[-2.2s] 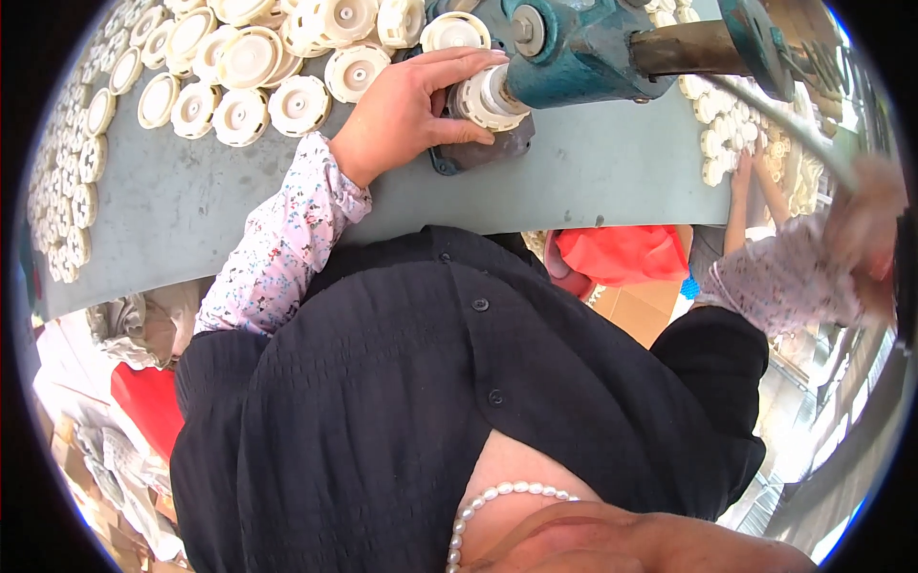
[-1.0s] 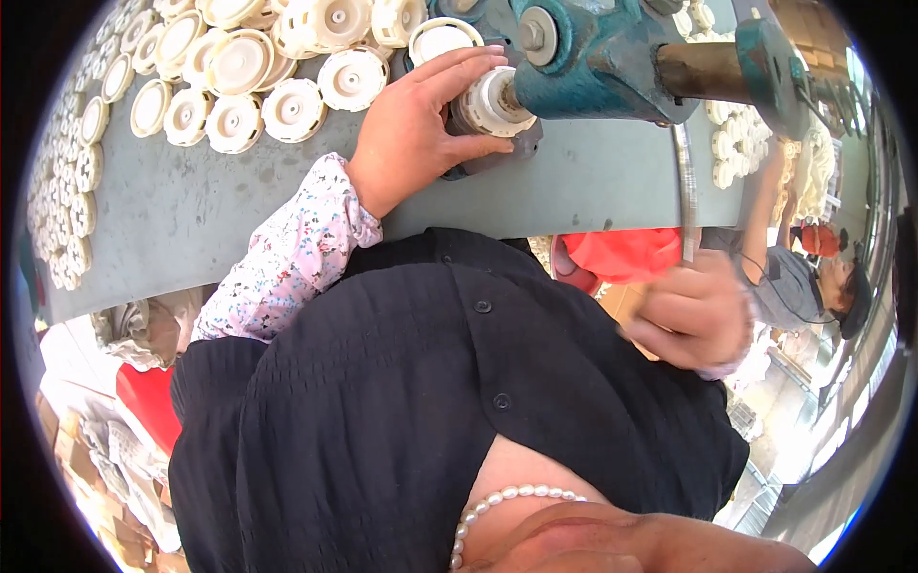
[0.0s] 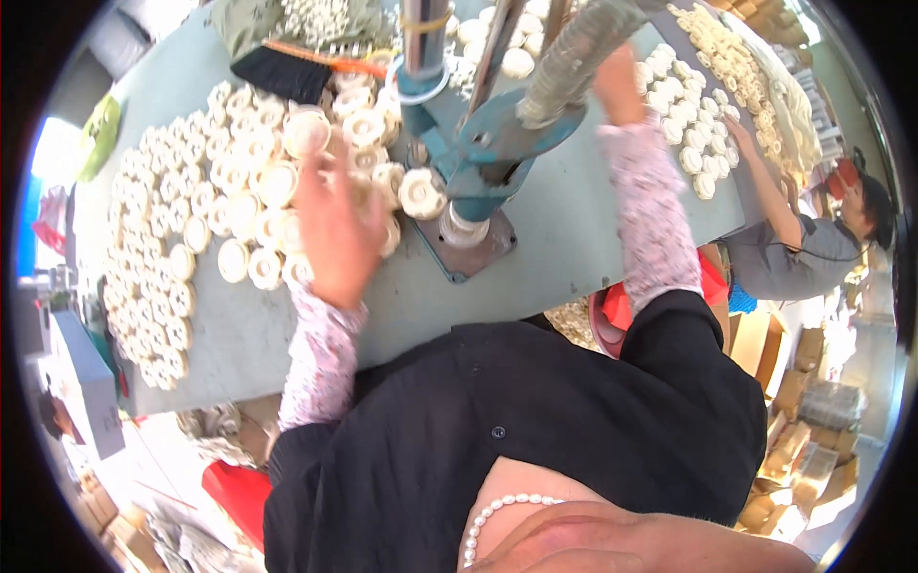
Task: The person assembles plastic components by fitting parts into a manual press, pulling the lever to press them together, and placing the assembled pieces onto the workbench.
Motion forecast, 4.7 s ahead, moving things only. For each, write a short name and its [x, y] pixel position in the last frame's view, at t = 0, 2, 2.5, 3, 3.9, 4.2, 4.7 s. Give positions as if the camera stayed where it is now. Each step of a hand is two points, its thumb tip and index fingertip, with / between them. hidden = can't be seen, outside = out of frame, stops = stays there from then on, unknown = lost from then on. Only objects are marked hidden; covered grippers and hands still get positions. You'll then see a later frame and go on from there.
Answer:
metal press lever with red knob: [496, 50] [496, 50] hidden hidden [568, 216] [585, 223] [642, 65]
left hand: [372, 194]/[345, 140] [485, 246]/[461, 189] [472, 244]/[463, 187] [478, 249]/[470, 193] [488, 246]/[468, 189] [479, 248]/[472, 193] [377, 215]/[347, 160]
right hand: [565, 31]/[557, 23] [511, 233]/[497, 224] [671, 35]/[672, 1] unknown

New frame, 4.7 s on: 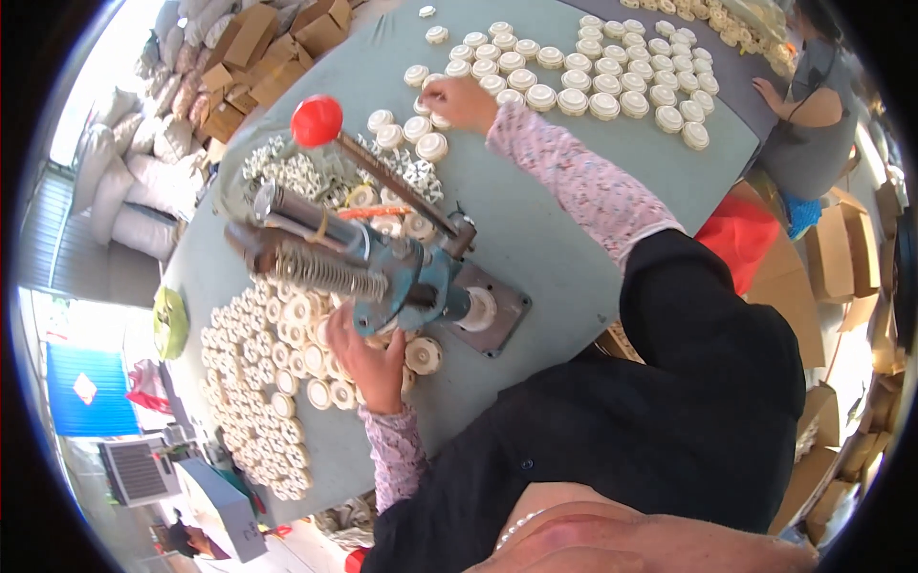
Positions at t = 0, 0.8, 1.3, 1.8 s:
bunch of round cream plastic caps: [409, 132] [443, 146] [461, 153] [528, 169]
left hand: [404, 335]/[359, 308] [468, 279]/[446, 275] [437, 253]/[413, 245] [469, 266]/[456, 247]
right hand: [417, 105]/[416, 106] [373, 150]/[367, 130] [472, 171]/[451, 151] [567, 187]/[580, 174]

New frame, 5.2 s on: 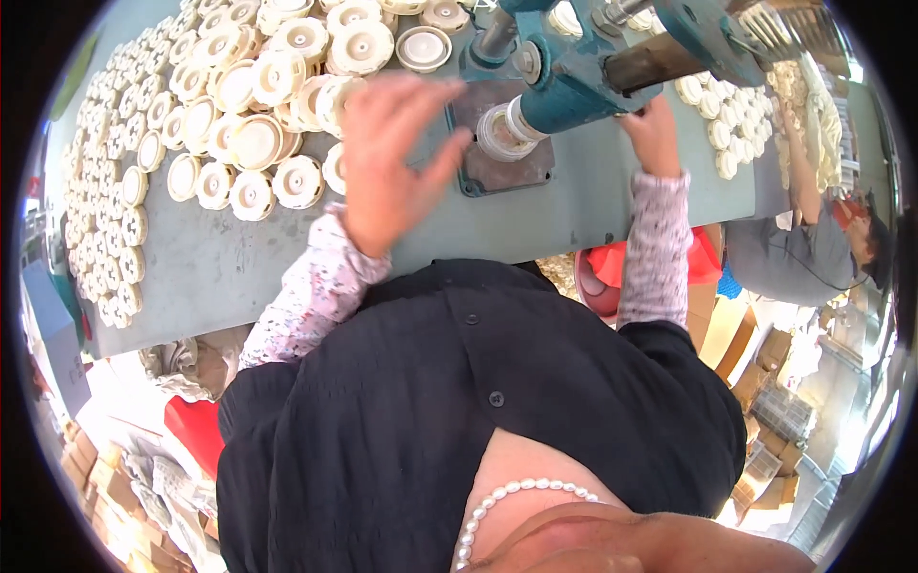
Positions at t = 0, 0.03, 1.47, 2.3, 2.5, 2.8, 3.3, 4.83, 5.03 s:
metal press lever with red knob: [631, 9] [631, 9] hidden [658, 191] [629, 176] [614, 155] hidden hidden [775, 97]
round cream plastic cap: hidden hidden [516, 128] [517, 129] [518, 130] [516, 127] [441, 67] [335, 50] [335, 50]
left hand: [452, 126]/[443, 74] [463, 143]/[459, 92] [495, 157]/[523, 98] [515, 163]/[517, 99] [519, 171]/[512, 87] [524, 166]/[503, 76] [460, 103]/[443, 42] [515, 150]/[528, 89] [512, 154]/[529, 92]

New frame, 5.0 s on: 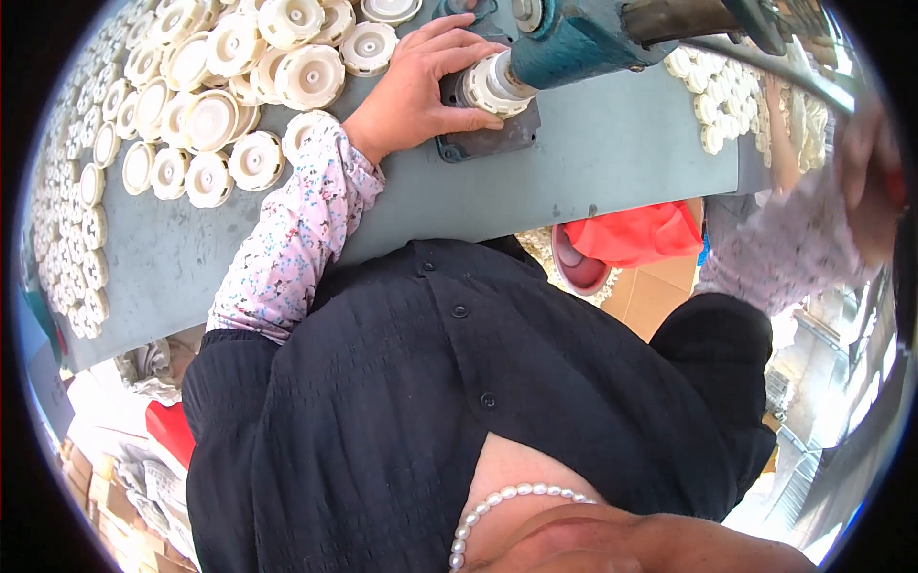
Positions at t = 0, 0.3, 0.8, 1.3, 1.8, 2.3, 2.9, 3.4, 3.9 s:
metal press lever with red knob: [796, 74] [713, 134] [707, 130] [658, 145] [689, 138] [729, 120] [603, 119] outside outside
round cream plastic cap: [496, 87] [500, 85] [497, 86] [497, 85] [501, 84] [497, 86] [494, 92] [391, 8] hidden
left hand: [490, 119]/[509, 52] [503, 119]/[499, 52] [505, 121]/[497, 49] [508, 124]/[506, 53] [508, 126]/[511, 46] [493, 120]/[499, 48] [499, 134]/[496, 42] [394, 39]/outside [477, 126]/[454, 50]
right hand: [880, 211]/[869, 180] [749, 327]/[742, 304] [748, 315]/[735, 299] [609, 293]/[635, 291] [718, 351]/[703, 308] [862, 347]/[802, 295] [524, 191]/[553, 198] [717, 10]/outside [533, 29]/[550, 8]

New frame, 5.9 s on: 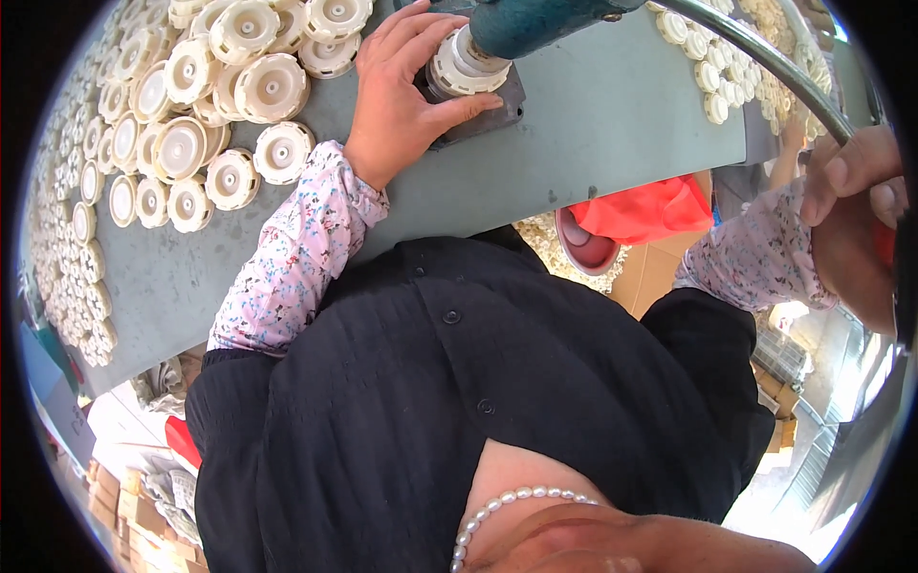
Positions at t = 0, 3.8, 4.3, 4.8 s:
metal press lever with red knob: [782, 69] hidden hidden [797, 35]
left hand: [488, 98]/[472, 28] [502, 94]/[462, 32] [478, 104]/[473, 26] [464, 107]/[478, 32]

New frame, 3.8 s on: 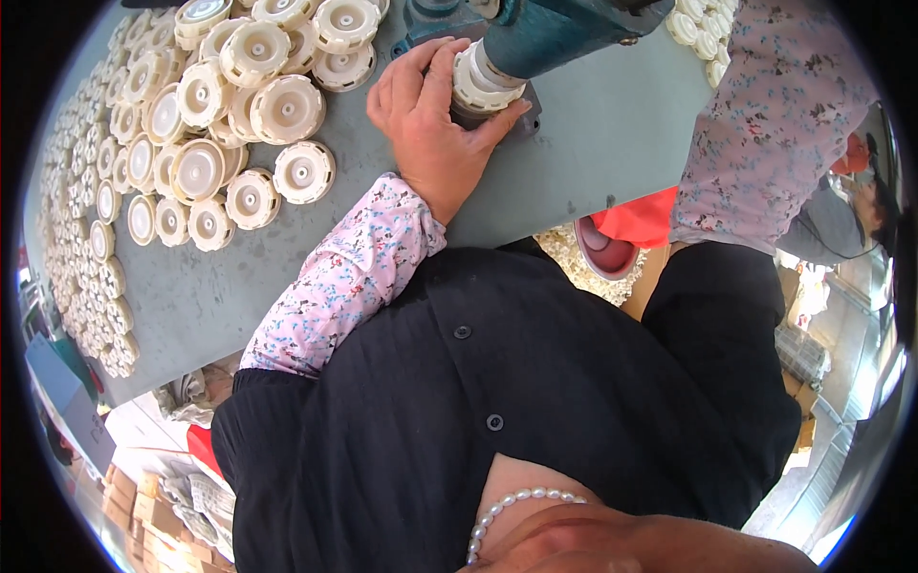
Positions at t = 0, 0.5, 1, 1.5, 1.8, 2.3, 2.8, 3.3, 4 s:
metal press lever with red knob: hidden hidden [800, 56] [612, 97] [777, 171] outside outside hidden hidden
round cream plastic cap: [485, 82] [486, 82] [484, 82] [499, 79] [491, 75] [277, 36] hidden hidden hidden
round cream plastic cap: hidden hidden hidden hidden hidden [683, 35] [607, 15] [572, 73] [512, 117]
left hand: [517, 108]/[475, 49] [494, 120]/[486, 42] [480, 121]/[490, 47] [497, 152]/[457, 40] [498, 124]/[468, 28] [326, 57]/[231, 3] [493, 122]/[459, 51] [508, 136]/[465, 45] [517, 141]/[485, 60]

